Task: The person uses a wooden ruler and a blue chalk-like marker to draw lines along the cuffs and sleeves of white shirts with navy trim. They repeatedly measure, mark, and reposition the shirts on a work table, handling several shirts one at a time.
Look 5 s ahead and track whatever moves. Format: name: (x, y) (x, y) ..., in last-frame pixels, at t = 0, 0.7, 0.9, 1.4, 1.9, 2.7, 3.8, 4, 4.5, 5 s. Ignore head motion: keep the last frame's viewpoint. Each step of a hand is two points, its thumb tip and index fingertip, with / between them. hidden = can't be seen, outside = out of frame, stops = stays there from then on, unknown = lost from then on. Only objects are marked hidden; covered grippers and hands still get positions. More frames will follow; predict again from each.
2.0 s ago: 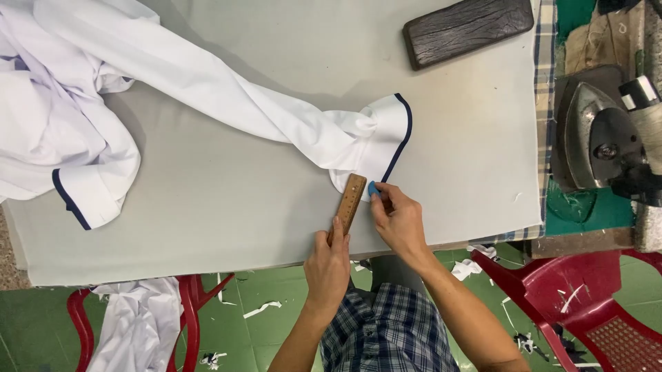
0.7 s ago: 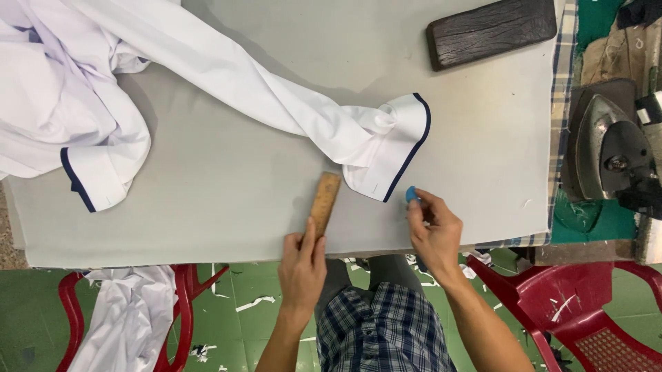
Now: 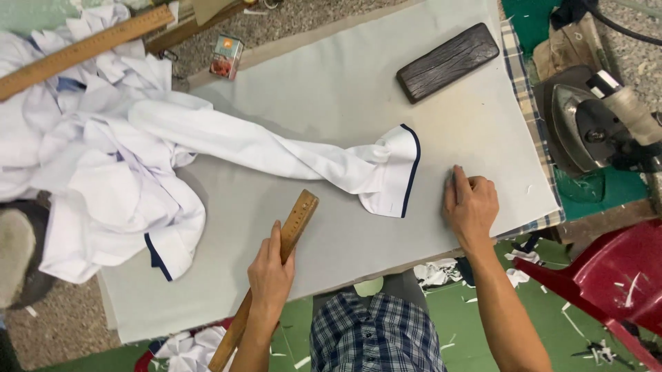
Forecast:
wooden ruler: (269, 269) (300, 109) (302, 110) (302, 110) (302, 110) (302, 110) (307, 113) (302, 108) (258, 220) (266, 211)
white shirt with navy trim: (129, 176) (129, 170) (127, 170) (116, 179) (122, 183) (119, 178) (122, 164) stops
left hand: (292, 245)/(277, 223) (369, 129)/(379, 96) (342, 184)/(337, 181) (341, 171)/(343, 158) (341, 214)/(346, 206) (363, 233)/(355, 206) (341, 133)/(342, 103) (331, 113)/(329, 105) (306, 215)/(316, 204) (311, 211)/(322, 197)
right hand: (453, 180)/(457, 170) (402, 189)/(406, 187) (411, 169)/(414, 161) (404, 150)/(410, 134) (394, 169)/(382, 172) (368, 218)/(377, 199) (336, 212)/(404, 199) (335, 213)/(407, 203) stops

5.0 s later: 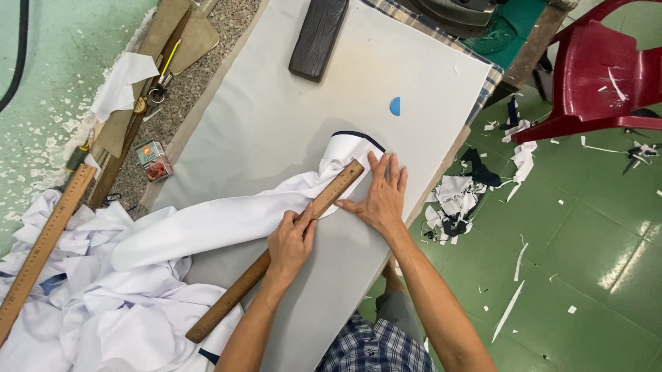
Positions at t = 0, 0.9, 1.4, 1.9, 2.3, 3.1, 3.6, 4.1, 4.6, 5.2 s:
wooden ruler: (276, 250) (282, 245) (278, 245) (272, 249) (270, 250) (270, 249) (272, 268) (387, 259) (398, 250) (372, 227)
blue tailor's chalk: (395, 105) (395, 105) (396, 102) (359, 185) (352, 186) (351, 186) (367, 170) (371, 169) (367, 166) (349, 183)
left hand: (313, 222)/(313, 205) (315, 223)/(314, 209) (315, 223)/(314, 209) (314, 222)/(314, 211) (314, 222)/(315, 209) (314, 221)/(315, 209) (318, 229)/(318, 213) (398, 245)/(377, 242) (404, 229)/(384, 231) (406, 227)/(385, 230)
right hand: (335, 207)/(380, 154) (403, 100)/(421, 86) (392, 106)/(400, 98) (366, 190)/(361, 176) (360, 192)/(357, 185) (361, 192)/(355, 186) (380, 171)/(377, 168) (382, 169)/(375, 162) (379, 162)/(372, 159) (361, 181)/(353, 179)

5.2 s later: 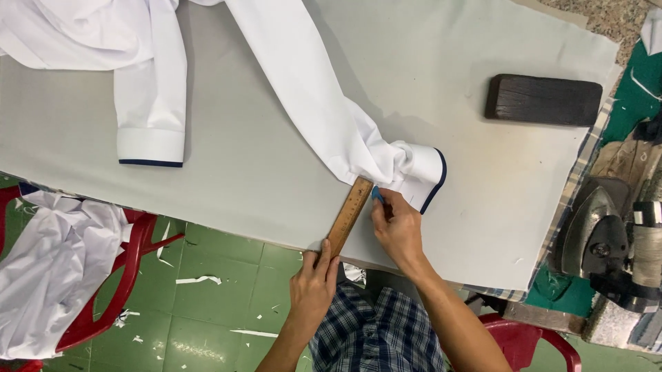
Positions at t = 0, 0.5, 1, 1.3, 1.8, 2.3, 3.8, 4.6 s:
wooden ruler: (336, 238) (335, 236) (313, 281) (321, 284) (318, 286) (315, 287) (314, 290) (261, 251)
blue tailor's chalk: (375, 193) (371, 195) (391, 193) (393, 192) (385, 190) (373, 190) (393, 189) (518, 212)
left hand: (339, 262)/(328, 241) (337, 262)/(328, 241) (330, 272)/(321, 251) (339, 269)/(331, 249) (340, 268)/(331, 249) (339, 268)/(329, 248) (337, 268)/(328, 247) (273, 267)/(247, 253)
right hand: (378, 203)/(377, 192) (374, 205)/(371, 198) (397, 203)/(396, 192) (399, 202)/(398, 189) (394, 196)/(390, 185) (386, 195)/(381, 188) (406, 196)/(401, 188) (497, 221)/(496, 200)

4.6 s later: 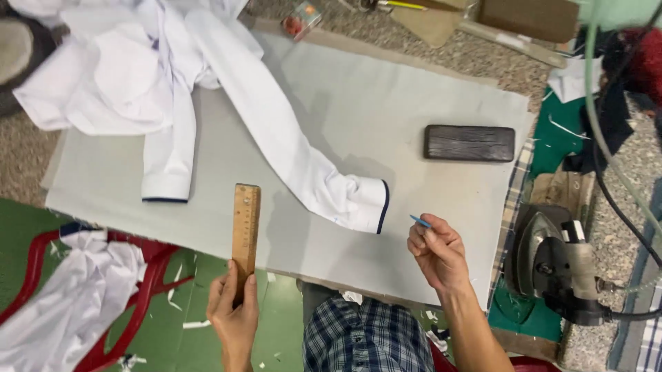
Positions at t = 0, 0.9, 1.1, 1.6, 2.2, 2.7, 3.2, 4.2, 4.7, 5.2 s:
wooden ruler: (242, 263) (349, 111) (357, 106) (364, 106) stops
blue tailor's chalk: (420, 221) (425, 230) (442, 235) (450, 215) stops
white shirt with navy trim: (145, 67) (145, 67) (145, 67) (145, 67) (145, 67) (119, 65) (185, 125) outside outside outside
left hand: (253, 279)/(231, 265) (366, 140)/(385, 144) (376, 140)/(394, 140) (301, 181)/(308, 163) (182, 158)/(163, 132) (54, 142)/(38, 124) (138, 133)/(137, 150) outside outside outside
right hand: (426, 235)/(423, 218) (416, 237)/(424, 226) (433, 238)/(443, 232) (448, 215)/(453, 213) (208, 95)/(221, 51) (165, 127)/(156, 127) (283, 178)/(269, 166) outside outside outside

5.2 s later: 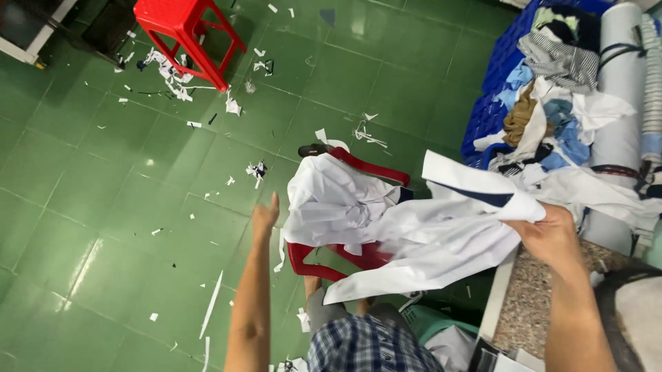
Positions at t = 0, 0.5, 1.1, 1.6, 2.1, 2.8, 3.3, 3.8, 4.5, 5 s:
white shirt with navy trim: (455, 232) (425, 229) (436, 236) (287, 198) (343, 193) stops
white shirt with navy trim: (331, 202) (321, 183) (93, 238) outside (102, 307) outside outside outside outside outside
left hand: (277, 192)/(269, 211) (295, 179)/(295, 182) (195, 210)/(207, 190) (69, 288)/(70, 266) (158, 220)/(169, 196) unknown
right hand: (504, 218)/(508, 212) (503, 257)/(486, 247) (492, 225)/(466, 214) (272, 146)/(253, 122) (245, 289)/(247, 269) outside outside outside outside outside

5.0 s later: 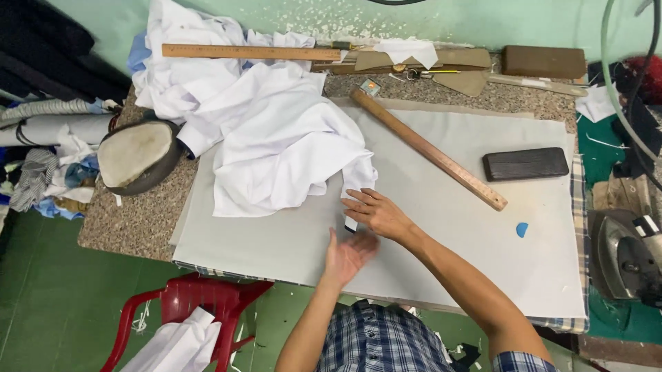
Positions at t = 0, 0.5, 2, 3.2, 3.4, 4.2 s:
wooden ruler: (428, 149) (428, 149) (334, 272) (351, 330) stops
blue tailor's chalk: (522, 229) (522, 229) (522, 229) (363, 233) (359, 236) (359, 238)
white shirt with navy trim: (284, 150) (285, 154) (297, 166) stops
left hand: (332, 226)/(364, 229) (353, 220)/(343, 200) (373, 258)/(372, 246) (361, 302)/(347, 288) stops
right hand: (354, 214)/(349, 211) (361, 246)/(358, 240) (509, 238)/(515, 233) (368, 235)/(361, 230) (364, 238)/(359, 232) (366, 237)/(362, 237)

